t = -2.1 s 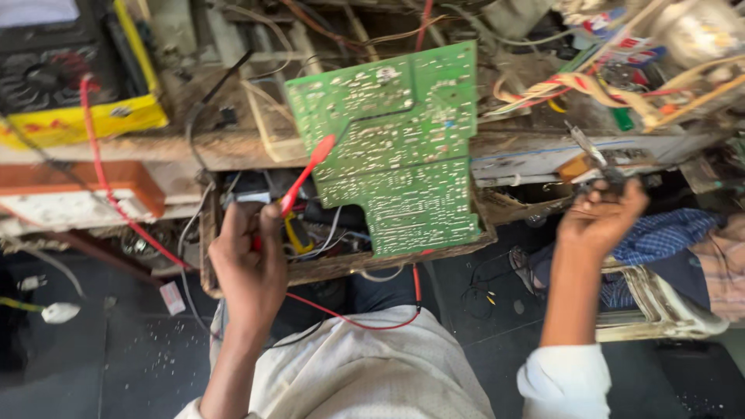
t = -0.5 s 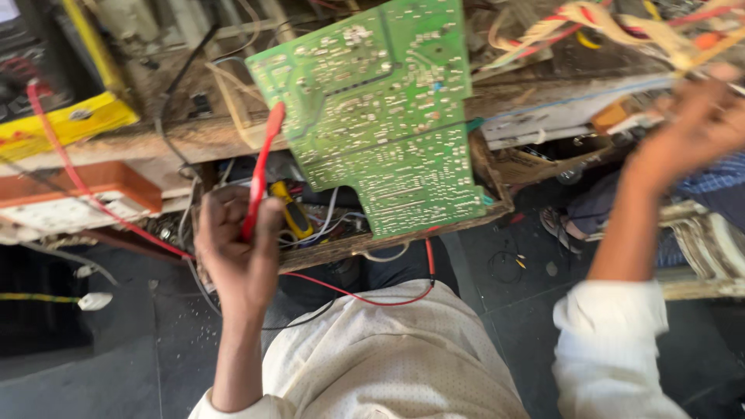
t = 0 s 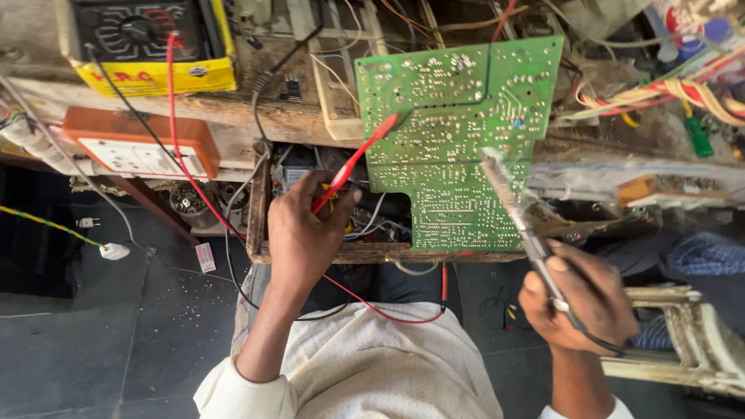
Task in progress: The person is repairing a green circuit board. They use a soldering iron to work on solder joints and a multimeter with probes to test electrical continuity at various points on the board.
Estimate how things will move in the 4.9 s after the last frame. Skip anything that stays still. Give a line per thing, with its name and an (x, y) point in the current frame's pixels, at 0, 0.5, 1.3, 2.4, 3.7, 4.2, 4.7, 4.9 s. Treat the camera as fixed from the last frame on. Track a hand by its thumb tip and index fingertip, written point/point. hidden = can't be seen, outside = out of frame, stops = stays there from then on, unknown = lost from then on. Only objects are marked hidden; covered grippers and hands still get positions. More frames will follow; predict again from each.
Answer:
red toothbrush: (348, 169) (359, 167) (372, 163) (368, 162) (361, 157) stops
soldering iron with black handle: (532, 242) (499, 229) (493, 227) (525, 203) (572, 177) (560, 176) (529, 198) (535, 195)
left hand: (358, 194)/(335, 183) (367, 197)/(341, 195) (368, 186)/(356, 191) (364, 185)/(352, 188) (349, 170)/(343, 192) (346, 170)/(345, 176) stops
right hand: (541, 275)/(559, 260) (499, 257)/(509, 245) (492, 254)/(501, 246) (536, 229)/(563, 206) (612, 188)/(614, 178) (592, 189)/(595, 183) (542, 215)/(568, 198) (546, 215)/(570, 199)

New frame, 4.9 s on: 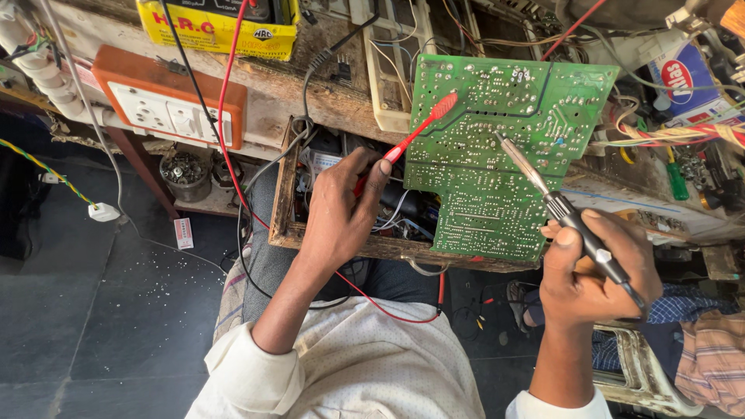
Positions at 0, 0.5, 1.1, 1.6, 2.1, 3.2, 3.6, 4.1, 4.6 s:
red toothbrush: (402, 148) (400, 148) (421, 146) (449, 155) (436, 148) (399, 137) stops
soldering iron with black handle: (562, 209) (559, 208) (560, 209) (574, 217) (592, 216) (559, 195) (560, 191) (567, 195) (562, 203)
left hand: (385, 164)/(379, 169) (386, 164)/(379, 168) (403, 162)/(397, 154) (429, 166)/(424, 158) (412, 168)/(409, 160) (383, 157)/(378, 156) stops
right hand: (571, 228)/(594, 217) (569, 228)/(592, 217) (569, 231)/(591, 219) (592, 237)/(611, 223) (612, 244)/(633, 230) (579, 216)/(595, 203) (582, 213)/(590, 198) (602, 214)/(593, 205) (585, 227)/(580, 210)

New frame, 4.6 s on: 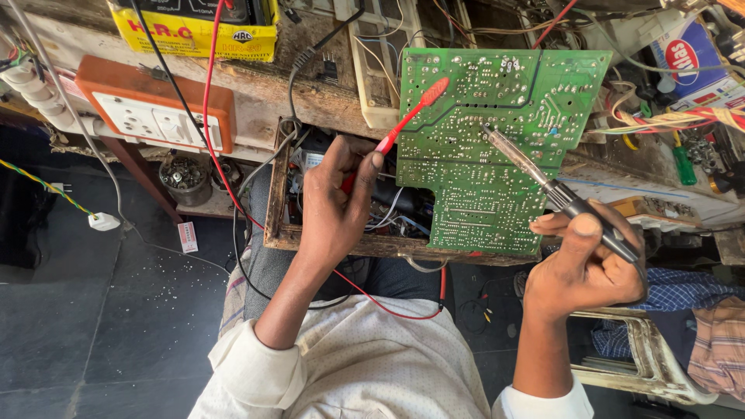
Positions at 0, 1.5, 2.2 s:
red toothbrush: (395, 133) (411, 155) (427, 164)
soldering iron with black handle: (565, 198) (568, 201) (594, 207)
left hand: (377, 156)/(374, 156) (393, 172)/(387, 169) (408, 175)/(403, 164)
right hand: (588, 223)/(585, 205) (602, 218)/(578, 210) (638, 230)/(599, 235)

